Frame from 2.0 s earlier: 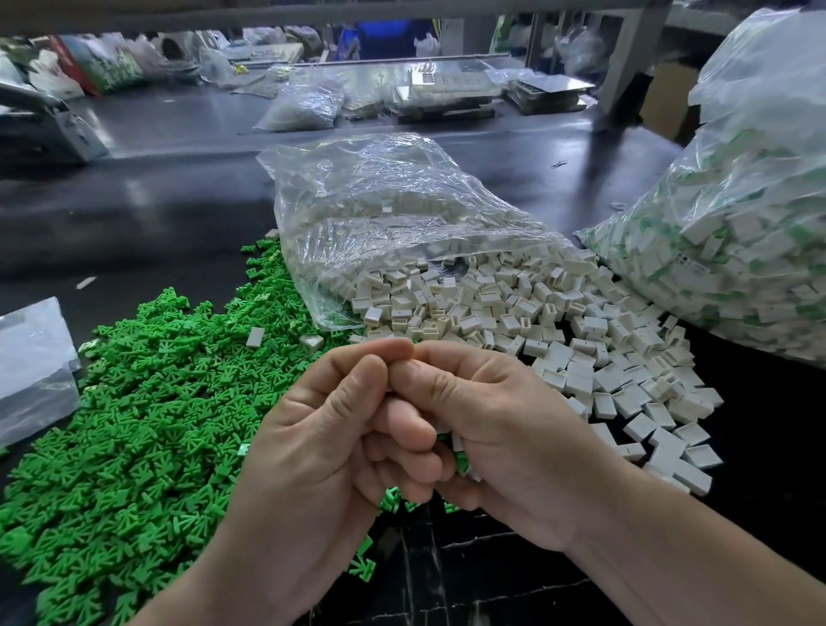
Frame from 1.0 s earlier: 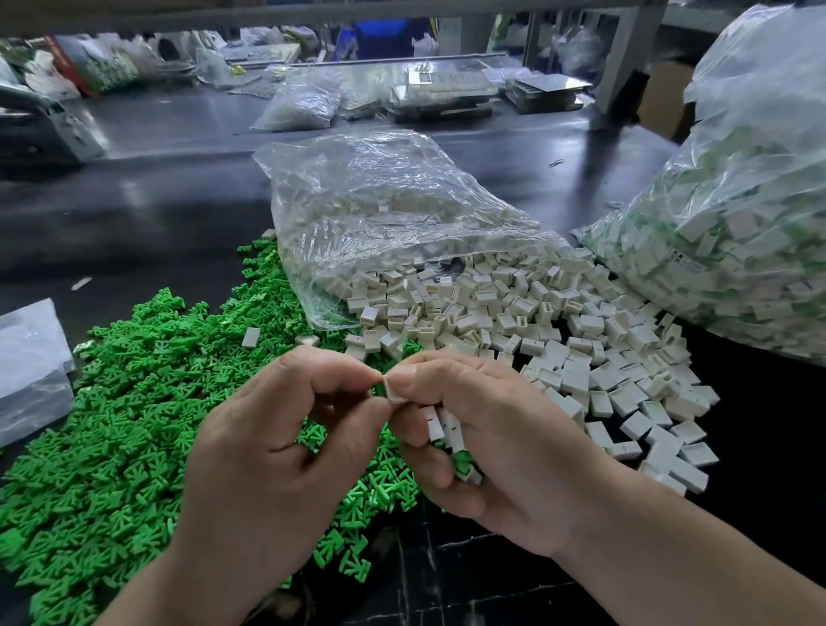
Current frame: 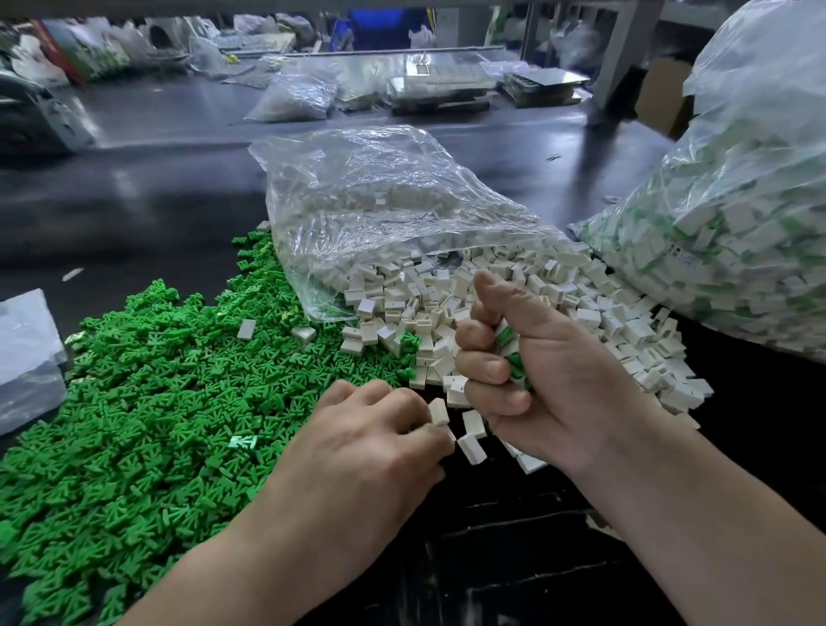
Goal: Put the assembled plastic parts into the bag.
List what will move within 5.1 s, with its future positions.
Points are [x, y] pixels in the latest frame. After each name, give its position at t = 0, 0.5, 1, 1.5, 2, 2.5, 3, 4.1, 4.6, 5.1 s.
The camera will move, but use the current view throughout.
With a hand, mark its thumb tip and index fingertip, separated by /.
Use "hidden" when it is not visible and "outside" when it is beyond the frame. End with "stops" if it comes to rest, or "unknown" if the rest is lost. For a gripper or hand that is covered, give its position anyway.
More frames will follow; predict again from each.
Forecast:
handful of assembled green and white parts: [512, 355] [495, 367] [461, 423] [468, 416] [472, 403] [469, 406] [458, 428] [458, 444] [458, 453] [452, 430]
white plastic housing: hidden hidden hidden [409, 392] [413, 364] [411, 366] [390, 368] [381, 381] [384, 372] [388, 362]
left hand: [449, 466]/[449, 455] [451, 460]/[441, 451] [397, 381]/[392, 319] [407, 412]/[411, 383] [380, 392]/[362, 368] [365, 381]/[366, 376] [365, 374]/[369, 370] [375, 378]/[411, 356] [382, 385]/[405, 365] [386, 372]/[404, 350]
right hand: [471, 277]/[483, 310] [451, 296]/[465, 325] [385, 360]/[410, 390] [400, 373]/[411, 402] [400, 360]/[427, 372] [408, 363]/[419, 375] [387, 367]/[398, 384] [386, 375]/[363, 394] [379, 378]/[357, 397] [388, 359]/[398, 404]

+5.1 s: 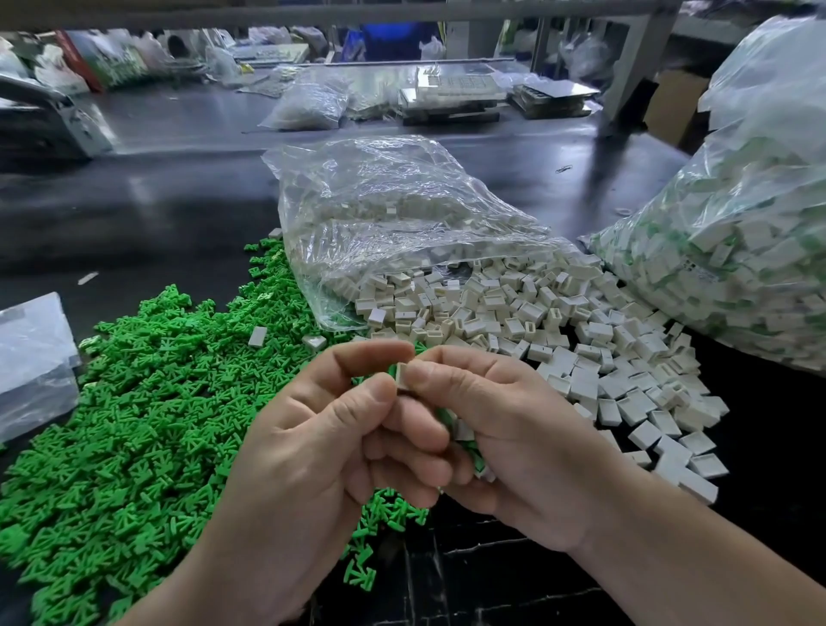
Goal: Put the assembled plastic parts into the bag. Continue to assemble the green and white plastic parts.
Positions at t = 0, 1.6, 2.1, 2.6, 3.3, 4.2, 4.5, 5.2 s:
white plastic housing: hidden hidden hidden hidden hidden [419, 348] [414, 374] [409, 379]
green plastic clip: hidden hidden hidden hidden hidden [364, 367] [391, 367] [385, 365]

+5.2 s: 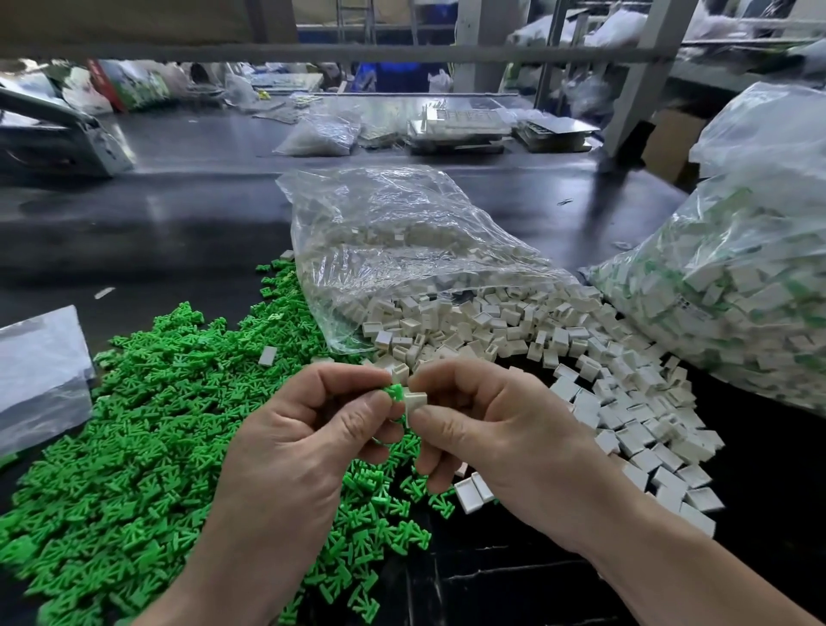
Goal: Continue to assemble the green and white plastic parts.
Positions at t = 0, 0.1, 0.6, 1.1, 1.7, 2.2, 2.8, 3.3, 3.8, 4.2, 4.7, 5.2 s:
white plastic housing: [416, 404] [416, 404] [419, 408] hidden hidden hidden hidden [504, 380] [498, 403] [494, 419] [489, 438] hidden
green plastic clip: [395, 391] [397, 393] [403, 412] [399, 415] [408, 411] hidden hidden [487, 377] hidden hidden hidden hidden
green plastic clip: hidden hidden hidden hidden hidden hidden hidden hidden hidden hidden [372, 392] [402, 401]
left hand: [385, 409]/[389, 379] [383, 408]/[392, 380] [399, 422]/[408, 397] [401, 401]/[404, 402] [413, 428]/[433, 384] [404, 426]/[422, 402] [410, 421]/[423, 401] [355, 389]/[366, 380] [401, 466]/[373, 443] [384, 439]/[378, 425] [375, 404]/[369, 403] [399, 425]/[404, 392]
right hand: [410, 413]/[402, 395] [409, 414]/[405, 410] [406, 420]/[393, 405] [405, 415]/[393, 427] [416, 403]/[412, 437] [398, 418]/[393, 451] [399, 410]/[423, 463] [487, 371]/[472, 360] [439, 441]/[448, 423] [452, 412]/[448, 419] [434, 399]/[434, 396] [423, 421]/[408, 403]

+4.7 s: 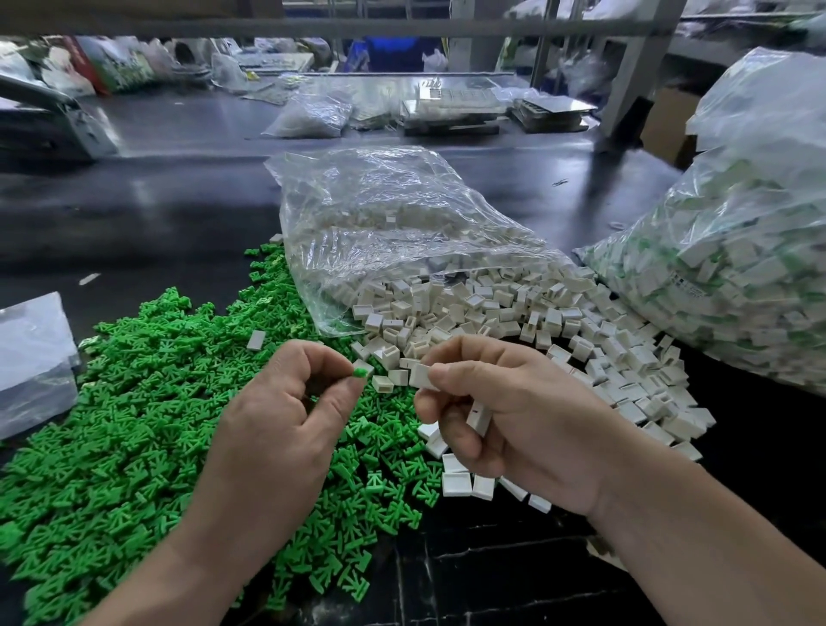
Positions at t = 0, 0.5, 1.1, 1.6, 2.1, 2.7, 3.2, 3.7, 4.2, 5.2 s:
white plastic housing: [423, 377] [419, 385] [421, 381] [403, 415] [400, 389] [395, 406] [406, 388] [416, 371] hidden hidden
green plastic clip: [360, 373] [388, 380] [391, 383] [401, 401] [388, 390] [388, 406] [396, 389] [405, 372] hidden hidden
left hand: [363, 385]/[357, 384] [385, 404]/[390, 371] [394, 398]/[388, 370] [408, 401]/[398, 385] [383, 387]/[387, 380] [391, 403]/[418, 387] [392, 397]/[412, 374] [384, 369]/[427, 347] [419, 468]/[390, 421] [393, 415]/[383, 433]
right hand: [423, 379]/[422, 376] [410, 400]/[395, 383] [399, 405]/[397, 391] [389, 429]/[402, 447] [406, 388]/[396, 406] [400, 393]/[388, 421] [397, 382]/[365, 396] [416, 372]/[423, 405] [412, 424]/[418, 384] [427, 362]/[425, 399]

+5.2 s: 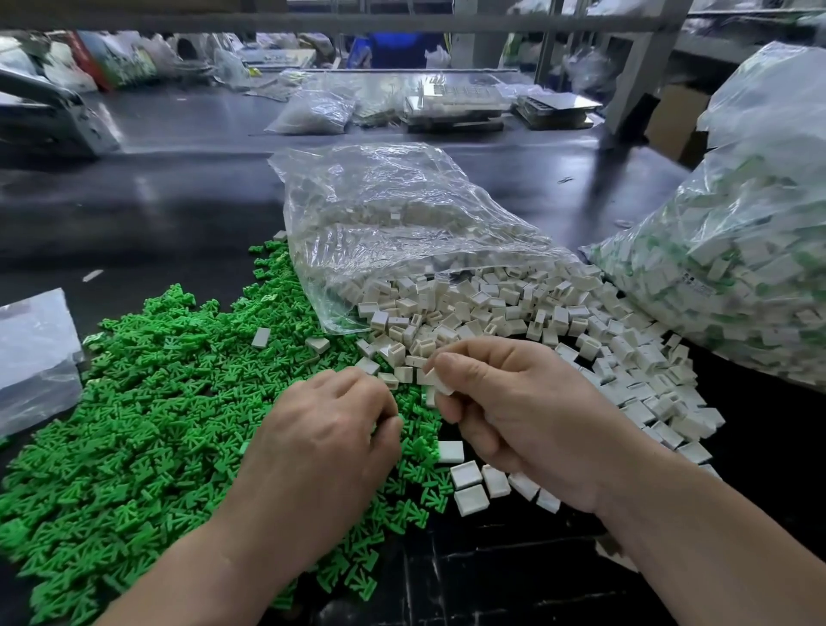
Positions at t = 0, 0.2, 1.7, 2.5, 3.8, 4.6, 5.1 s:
white plastic housing: [438, 381] [433, 370] [404, 386] [402, 400] [394, 400] [394, 407] [398, 391]
green plastic clip: hidden hidden [389, 380] [393, 397] hidden hidden [387, 390]
left hand: [400, 413]/[390, 432] [397, 399]/[389, 391] [381, 388]/[382, 385] [381, 389]/[402, 407] unknown
right hand: [435, 361]/[433, 397] [433, 362]/[417, 361] [407, 381]/[409, 405] [403, 391]/[403, 416] [396, 389]/[366, 401] [399, 390]/[384, 414] [402, 386]/[373, 405]

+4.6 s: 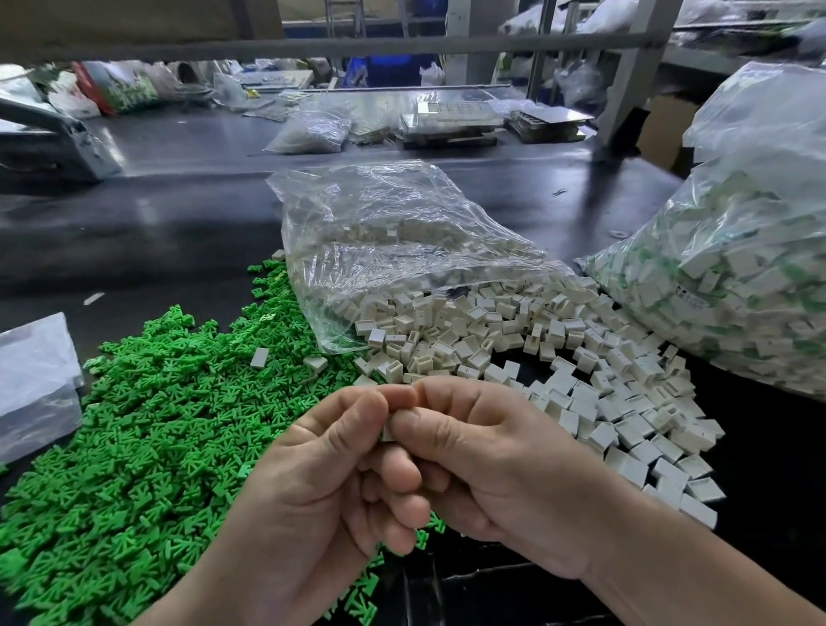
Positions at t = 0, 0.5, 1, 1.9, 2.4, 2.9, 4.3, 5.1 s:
white plastic housing: [447, 471] [447, 471] [447, 471] hidden hidden [430, 399] [403, 423] [410, 451]
green plastic clip: hidden hidden hidden hidden [407, 414] [384, 399] [393, 427] [402, 453]
right hand: [393, 413]/[379, 438] [397, 409]/[369, 426] [465, 355]/[472, 381] [438, 456]/[472, 460] [420, 412]/[421, 410] [426, 371]/[416, 407] [398, 428]/[412, 460] [400, 455]/[426, 482]

